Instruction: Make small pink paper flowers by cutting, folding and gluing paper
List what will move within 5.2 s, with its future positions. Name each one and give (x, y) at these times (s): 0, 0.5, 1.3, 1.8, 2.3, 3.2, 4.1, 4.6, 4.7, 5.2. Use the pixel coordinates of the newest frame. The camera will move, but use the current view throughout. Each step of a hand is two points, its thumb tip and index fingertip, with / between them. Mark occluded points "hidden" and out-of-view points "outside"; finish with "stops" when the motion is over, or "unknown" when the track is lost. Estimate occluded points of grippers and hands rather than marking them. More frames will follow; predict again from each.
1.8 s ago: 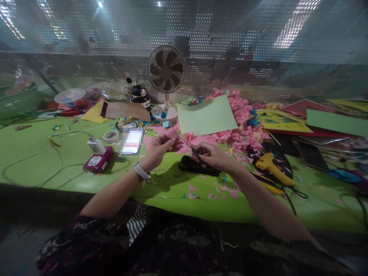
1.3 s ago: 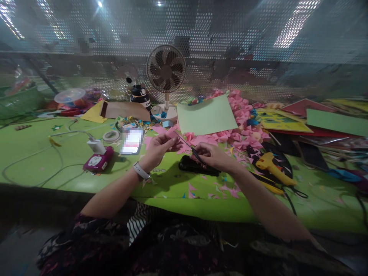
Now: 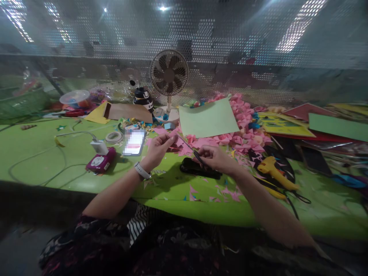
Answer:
black-handled scissors: (195, 153) (194, 153) (195, 154) (195, 156) (194, 158) (215, 146) (218, 148) stops
small folded pink paper piece: (174, 136) (174, 136) (175, 138) (179, 145) (177, 148) (174, 151) (187, 157) (187, 153) stops
left hand: (178, 137)/(174, 142) (179, 138)/(175, 143) (180, 140)/(177, 145) (177, 139)/(184, 138) (176, 140)/(180, 139) (177, 153)/(177, 154) (181, 161)/(187, 161) (182, 155)/(186, 153) (184, 154)/(187, 151) (186, 155)/(188, 153)
right hand: (191, 161)/(197, 159) (190, 160)/(197, 159) (190, 161)/(197, 161) (189, 162)/(199, 163) (190, 164)/(198, 164) (219, 148)/(222, 150) (196, 159)/(193, 158) (196, 157)/(195, 158) (195, 154)/(194, 156) (191, 153)/(188, 155)

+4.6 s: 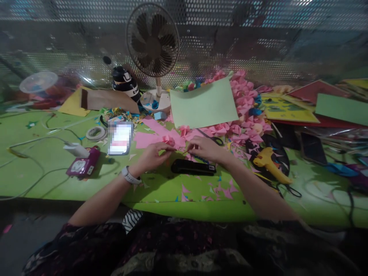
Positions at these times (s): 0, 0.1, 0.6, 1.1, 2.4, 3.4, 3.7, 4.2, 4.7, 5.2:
right hand: (189, 152)/(188, 153) (189, 150)/(187, 151) (184, 149)/(181, 150) (184, 144)/(183, 142) (180, 147)/(178, 148) stops

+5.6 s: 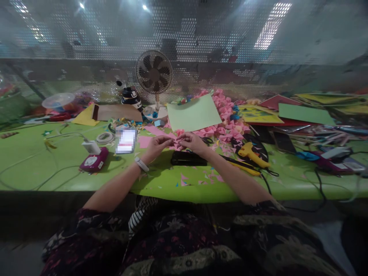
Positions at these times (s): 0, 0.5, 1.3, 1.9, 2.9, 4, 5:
thin dark pen-like tool with blue tip: hidden hidden hidden hidden (190, 148) (181, 136) (182, 141)
left hand: (173, 141)/(174, 141) (177, 143)/(178, 143) (172, 134)/(178, 139) (179, 144)/(179, 144) (168, 133)/(169, 133) (171, 137)/(173, 136) (173, 140)/(175, 140)
right hand: (177, 144)/(177, 141) (175, 138)/(177, 138) (177, 143)/(173, 142) (175, 139)/(175, 140) (190, 151)/(191, 150) (178, 138)/(176, 139) (178, 141)/(177, 145)

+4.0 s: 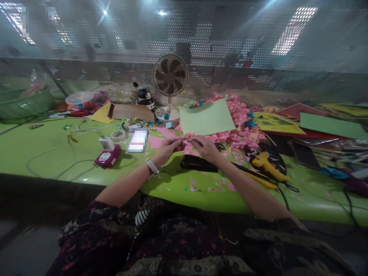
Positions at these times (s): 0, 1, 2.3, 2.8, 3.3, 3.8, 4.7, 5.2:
thin dark pen-like tool with blue tip: (193, 140) (194, 146) (194, 146) (193, 148) (194, 145) stops
left hand: (184, 140)/(185, 140) (186, 144)/(186, 143) (184, 141)/(181, 147) (183, 141)/(182, 143) (183, 140)/(183, 140) (183, 139)/(182, 141) (183, 140)/(182, 140) (184, 141)/(183, 138)
right hand: (190, 142)/(187, 143) (190, 145)/(188, 149) (185, 150)/(184, 147) (186, 150)/(183, 148) (188, 145)/(185, 144) stops

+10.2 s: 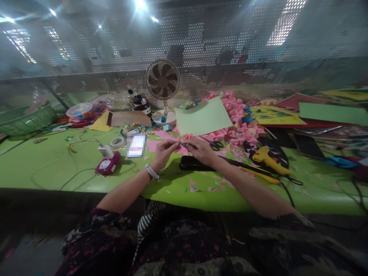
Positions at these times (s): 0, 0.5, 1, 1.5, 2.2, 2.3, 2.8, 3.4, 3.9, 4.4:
small folded pink paper piece: (180, 143) (180, 142) (180, 142) (177, 144) (182, 146) (185, 149) (185, 152) (184, 152) (183, 150) (183, 144)
thin dark pen-like tool with blue tip: (190, 146) (190, 145) (190, 146) (189, 148) (205, 132) (204, 135) (195, 147) (193, 148) (192, 148) (195, 143)
left hand: (181, 144)/(179, 144) (181, 144)/(180, 144) (181, 144)/(180, 145) (177, 140)/(175, 144) (180, 145)/(179, 146) (183, 150)/(182, 150) (183, 149)/(182, 151) (183, 153)/(182, 152) (181, 149)/(182, 150) (179, 142)/(183, 139)
right hand: (184, 146)/(180, 145) (184, 146)/(180, 145) (183, 146)/(180, 146) (182, 148)/(182, 148) (198, 134)/(198, 135) (196, 136)/(196, 137) (186, 152)/(187, 155) (185, 154)/(187, 157) (185, 153)/(184, 156) (186, 147)/(186, 149)

